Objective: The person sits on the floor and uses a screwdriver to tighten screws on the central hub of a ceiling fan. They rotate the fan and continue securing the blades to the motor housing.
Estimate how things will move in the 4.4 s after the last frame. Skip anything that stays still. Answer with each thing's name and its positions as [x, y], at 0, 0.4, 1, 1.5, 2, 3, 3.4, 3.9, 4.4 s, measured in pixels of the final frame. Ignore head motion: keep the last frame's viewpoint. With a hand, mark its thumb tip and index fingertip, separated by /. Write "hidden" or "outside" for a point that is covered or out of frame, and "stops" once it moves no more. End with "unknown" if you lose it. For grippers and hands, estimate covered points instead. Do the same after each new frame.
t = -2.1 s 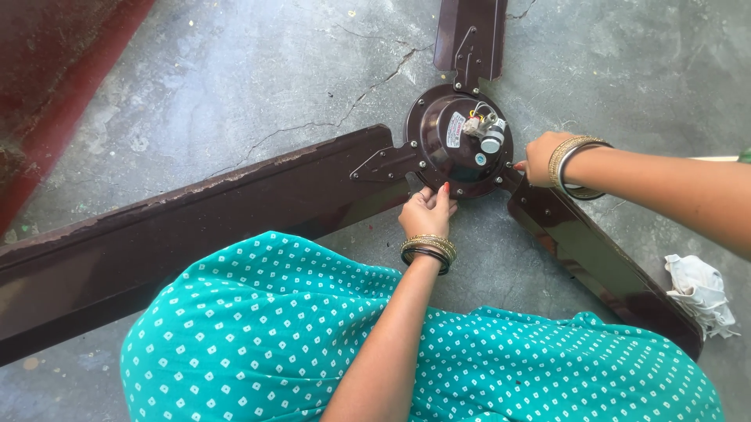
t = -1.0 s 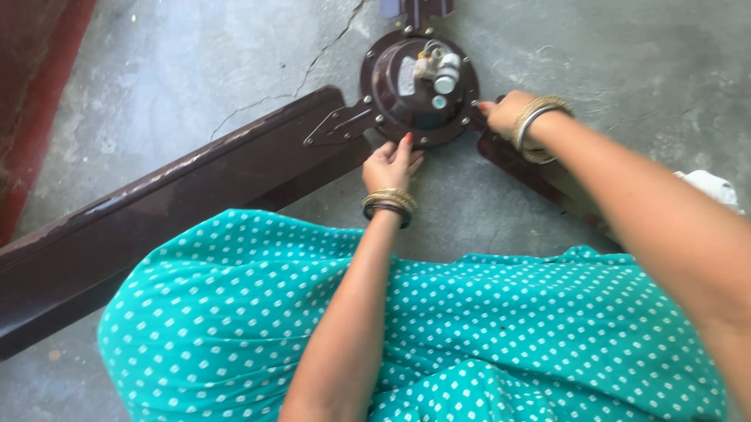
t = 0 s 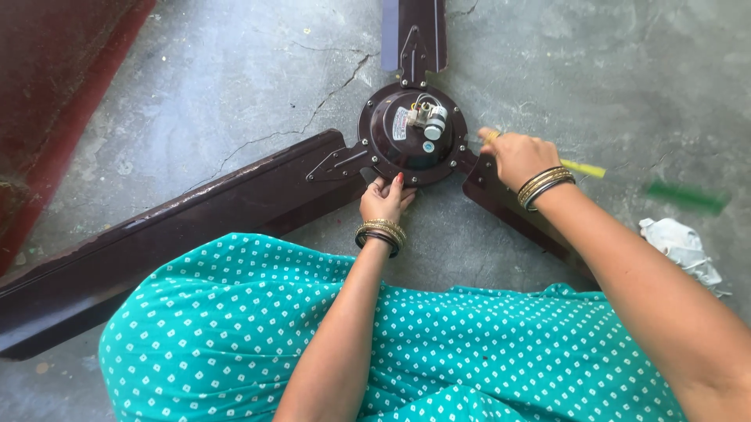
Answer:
long screwdriver with green handle and yellow sleeve: [596, 172] [584, 114] [610, 101] [599, 80] [587, 73] [613, 172] [630, 171] [640, 128] [632, 134]
left hand: [399, 175]/[401, 175] [401, 172]/[399, 172] [403, 171]/[397, 173] [404, 170]/[400, 172] [404, 167]/[404, 169] [413, 169]/[405, 171] stops
right hand: [489, 146]/[479, 136] [481, 107]/[459, 98] [501, 120]/[487, 117] [486, 129]/[474, 131] [480, 135]/[477, 131] [488, 145]/[488, 143] [487, 157]/[501, 160] [491, 151]/[488, 151] [488, 151]/[486, 151]

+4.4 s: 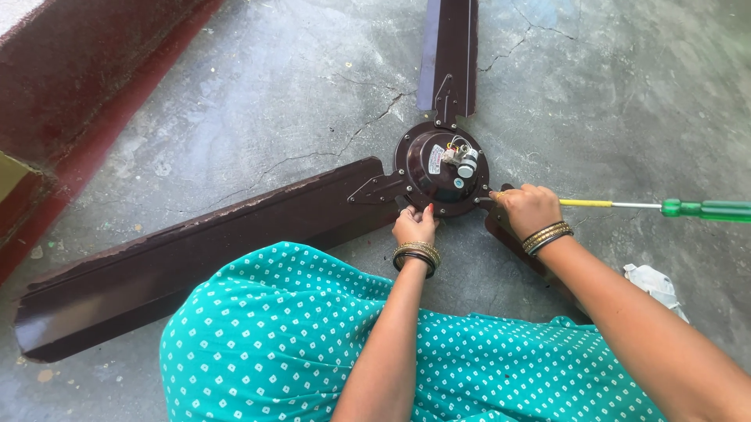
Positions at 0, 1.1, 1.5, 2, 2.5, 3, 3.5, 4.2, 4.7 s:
long screwdriver with green handle and yellow sleeve: [616, 204] [605, 161] [606, 164] [608, 246] [579, 259] [564, 191] [548, 154] [545, 144] [541, 156]
right hand: [498, 200]/[495, 201] [493, 203]/[502, 201] [491, 203]/[498, 199] [486, 204]/[496, 205] [476, 215]/[468, 198] [433, 191]/[439, 197] [429, 182]/[423, 183] [430, 184]/[423, 183] [426, 189]/[422, 187]

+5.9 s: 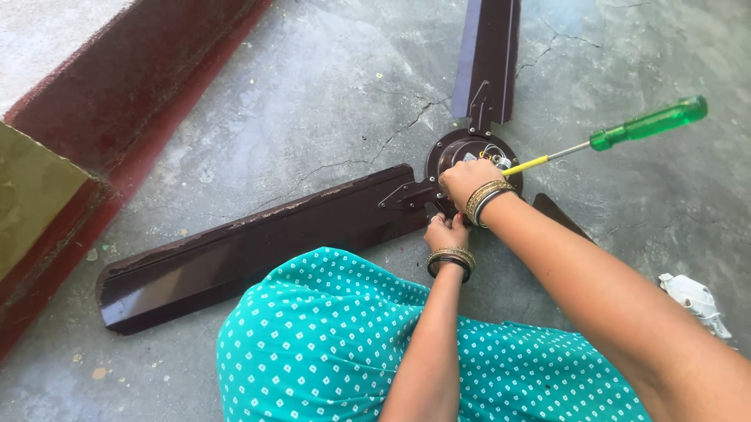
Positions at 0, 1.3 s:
long screwdriver with green handle and yellow sleeve: [563, 154] [554, 300]
right hand: [456, 200]/[456, 195] [473, 296]/[471, 288]

